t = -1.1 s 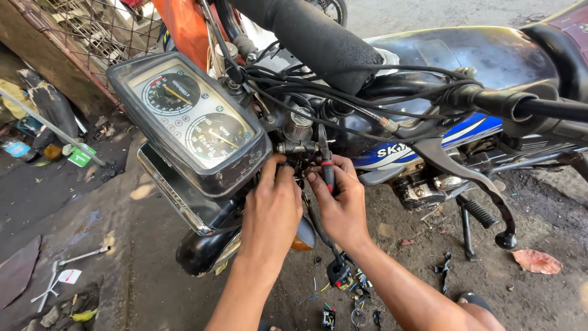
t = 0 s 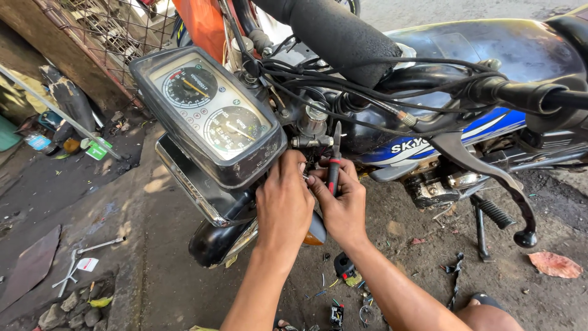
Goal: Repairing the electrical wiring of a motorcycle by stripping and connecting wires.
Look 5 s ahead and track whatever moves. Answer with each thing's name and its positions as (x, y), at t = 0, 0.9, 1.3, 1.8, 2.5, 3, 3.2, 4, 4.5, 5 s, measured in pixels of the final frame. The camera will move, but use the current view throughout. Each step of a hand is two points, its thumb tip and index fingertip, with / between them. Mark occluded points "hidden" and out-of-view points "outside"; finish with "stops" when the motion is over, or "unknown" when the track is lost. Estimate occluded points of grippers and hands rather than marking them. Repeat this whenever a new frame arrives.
pliers with red and grey handles: (335, 159) (337, 187) (334, 187) (336, 180) (336, 176) (330, 177) (332, 180) (333, 179) (335, 183) (329, 189)
left hand: (298, 168)/(304, 159) (303, 168)/(307, 162) (301, 166)/(303, 155) (302, 165)/(300, 149) (295, 162)/(300, 154) (295, 162)/(296, 153) (301, 161)/(300, 146) (304, 163)/(304, 152) (310, 177)/(309, 162) (301, 170)/(304, 161)
right hand: (312, 179)/(312, 176) (344, 209)/(337, 208) (342, 212)/(331, 197) (342, 203)/(338, 202) (346, 200)/(342, 188) (343, 199)/(340, 195) (339, 200)/(336, 199) (351, 204)/(342, 204) (345, 207)/(337, 209) (340, 217)/(324, 214)

